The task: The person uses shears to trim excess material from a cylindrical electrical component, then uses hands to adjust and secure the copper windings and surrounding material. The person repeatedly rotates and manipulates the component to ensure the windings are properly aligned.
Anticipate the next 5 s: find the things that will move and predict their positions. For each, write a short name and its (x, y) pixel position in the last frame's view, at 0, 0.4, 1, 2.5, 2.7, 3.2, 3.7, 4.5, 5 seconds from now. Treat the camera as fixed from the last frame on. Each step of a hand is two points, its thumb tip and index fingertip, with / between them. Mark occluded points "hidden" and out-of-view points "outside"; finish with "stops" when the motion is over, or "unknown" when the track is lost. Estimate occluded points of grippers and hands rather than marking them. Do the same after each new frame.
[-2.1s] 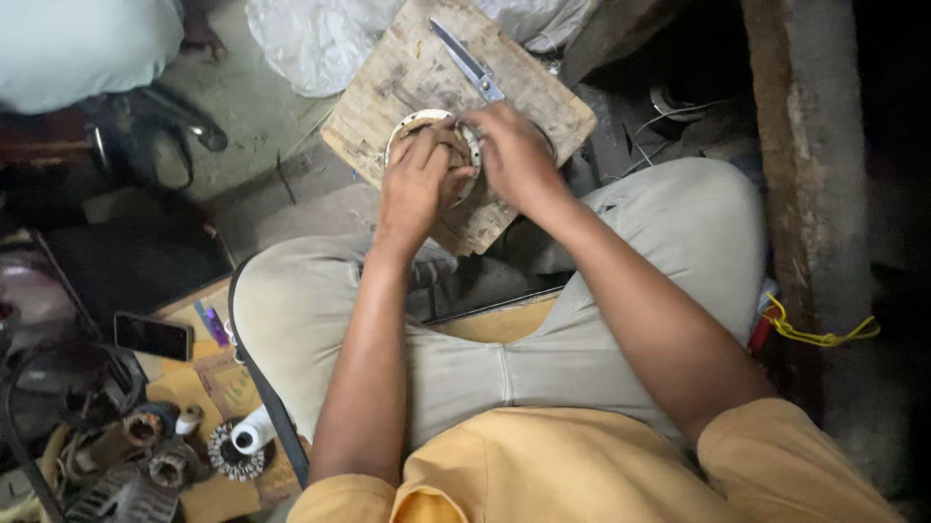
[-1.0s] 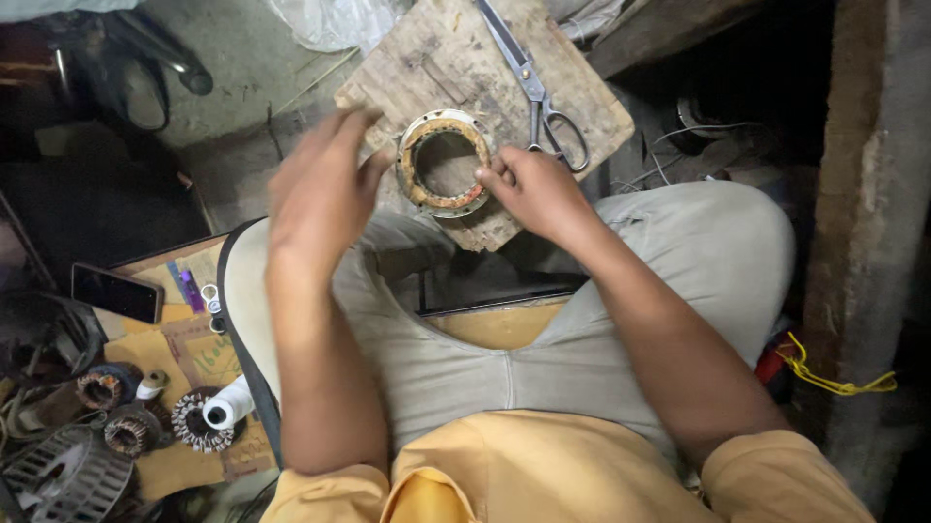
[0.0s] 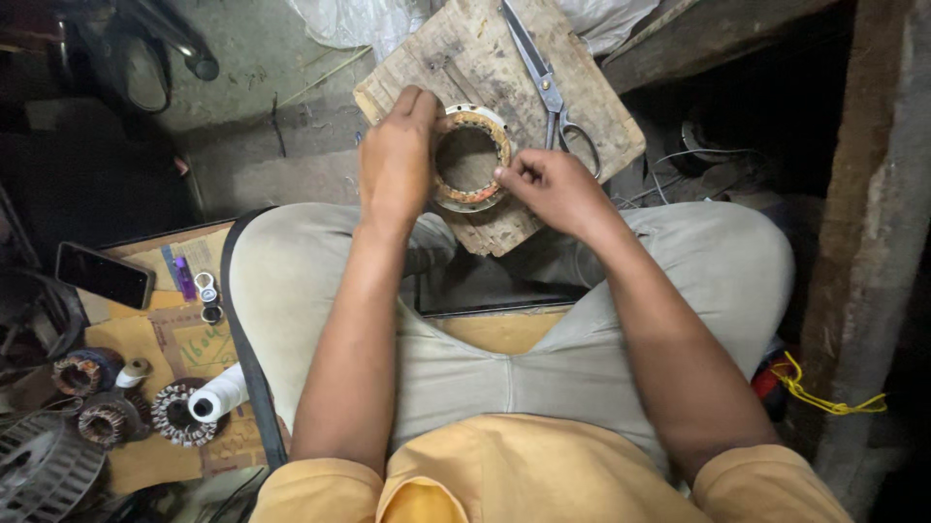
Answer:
left hand: (445, 117)/(434, 117) (427, 100)/(416, 105) (446, 109)/(432, 113) (433, 102)/(430, 109) (424, 98)/(424, 111) (366, 79)/(336, 62) (439, 129)/(442, 109) (442, 120)/(441, 108) (455, 104)/(426, 104)
right hand: (497, 175)/(518, 190) (501, 169)/(518, 172) (501, 173)/(515, 171) (511, 169)/(529, 162) (516, 169)/(534, 163) stops

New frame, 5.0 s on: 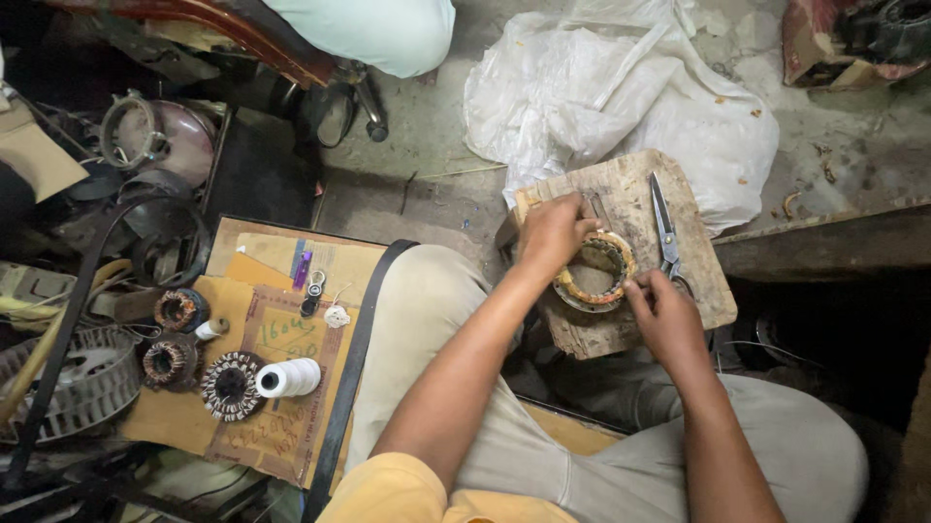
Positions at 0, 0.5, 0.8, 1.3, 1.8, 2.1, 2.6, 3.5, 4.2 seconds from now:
left hand: (599, 224)/(576, 216) (571, 205)/(561, 204) (552, 181)/(539, 177) (593, 238)/(601, 230) (599, 238)/(598, 238) (597, 238)/(596, 239) (591, 216)/(600, 207) (590, 201)/(586, 200) (578, 221)/(576, 220)
right hand: (626, 287)/(637, 289) (628, 287)/(637, 290) (627, 287)/(638, 288) (628, 288)/(640, 290) (628, 287)/(640, 289) (629, 286)/(641, 289) (628, 284)/(645, 284) (603, 245)/(607, 223) (607, 235)/(611, 218)

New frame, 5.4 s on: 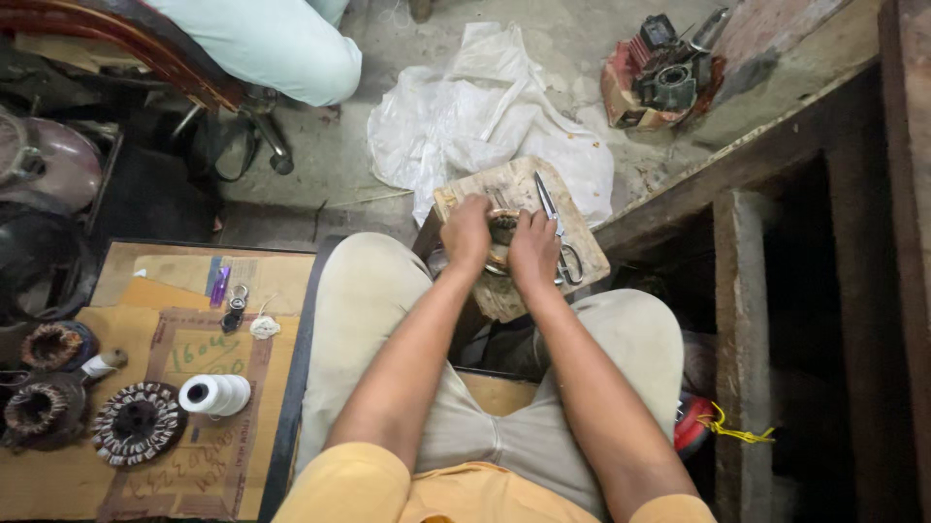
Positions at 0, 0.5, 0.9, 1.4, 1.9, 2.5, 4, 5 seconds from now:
left hand: (486, 213)/(489, 209) (486, 210)/(482, 207) (483, 203)/(475, 202) (488, 204)/(483, 200) (501, 207)/(485, 202) (486, 202)/(474, 207) (499, 202)/(486, 188) (494, 179)/(493, 185)
right hand: (518, 231)/(524, 214) (513, 229)/(517, 215) (521, 229)/(525, 217) (525, 232)/(525, 209) (518, 226)/(523, 208) (519, 222)/(524, 207) (520, 232)/(527, 212) (490, 227)/(493, 214)

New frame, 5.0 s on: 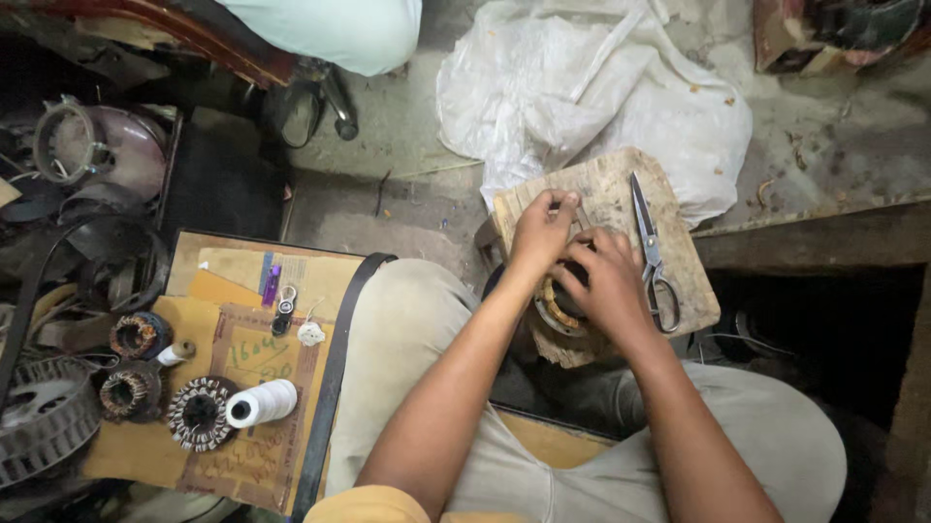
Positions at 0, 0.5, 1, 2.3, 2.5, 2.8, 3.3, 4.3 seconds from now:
ring-shaped motor stator with copper windings: (573, 291) (570, 288) (575, 288) (573, 291) (573, 291) (577, 287) (595, 250) (623, 254)
left hand: (572, 196)/(570, 198) (569, 201)/(566, 204) (573, 195)/(572, 199) (556, 180)/(560, 182) (554, 178)/(557, 181) (550, 175)/(556, 176) (562, 179)/(573, 187) (565, 187)/(567, 191)
right hand: (556, 273)/(563, 254) (555, 283)/(562, 262) (549, 281)/(566, 261) (637, 241)/(695, 205) (545, 312)/(576, 293) (542, 304)/(567, 297) (645, 231)/(607, 239) (688, 234)/(642, 236)

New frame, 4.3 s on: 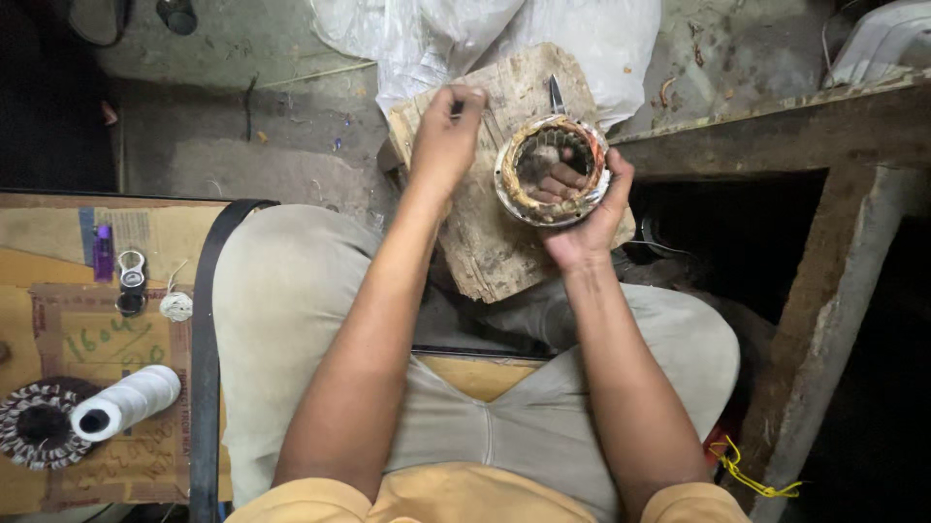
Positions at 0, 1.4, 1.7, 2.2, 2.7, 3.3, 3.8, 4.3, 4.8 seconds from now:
ring-shaped motor stator with copper windings: (551, 171) (497, 188) (494, 184) (500, 181) (498, 178) (505, 176) (508, 170) (505, 165) (519, 188)
left hand: (483, 92)/(485, 96) (486, 134)/(468, 131) (478, 148)/(467, 134) (471, 123)/(465, 123) (466, 99)/(457, 92) (481, 171)/(467, 135) (481, 127)/(472, 121) (478, 108)/(468, 102) (548, 154)/(546, 142)
right hand: (619, 143)/(571, 148) (541, 155)/(515, 159) (541, 154)/(514, 159) (550, 149)/(513, 145) (552, 146)/(514, 140) (555, 145)/(517, 140) (562, 146)/(526, 141) (564, 155)/(532, 152) (530, 232)/(548, 236)

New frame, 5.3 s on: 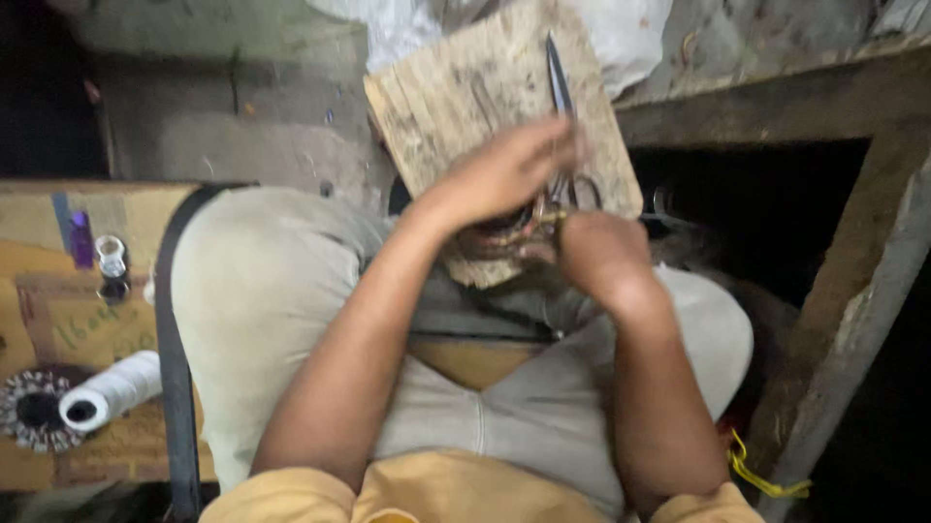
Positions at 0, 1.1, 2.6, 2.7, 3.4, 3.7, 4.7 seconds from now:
ring-shaped motor stator with copper windings: (506, 221) (507, 225) (491, 215) (488, 216) stops
left hand: (571, 158)/(571, 151) (542, 177)/(530, 175) (452, 185)/(443, 162) (452, 205)/(444, 176) (463, 201)/(439, 164) (463, 202)/(439, 164) (471, 175)/(490, 148)
right hand: (525, 255)/(552, 241) (535, 224)/(544, 226) (508, 209)/(522, 167) (502, 208)/(515, 166) (513, 197)/(526, 198) (539, 182)/(541, 174) (518, 202)/(533, 199)

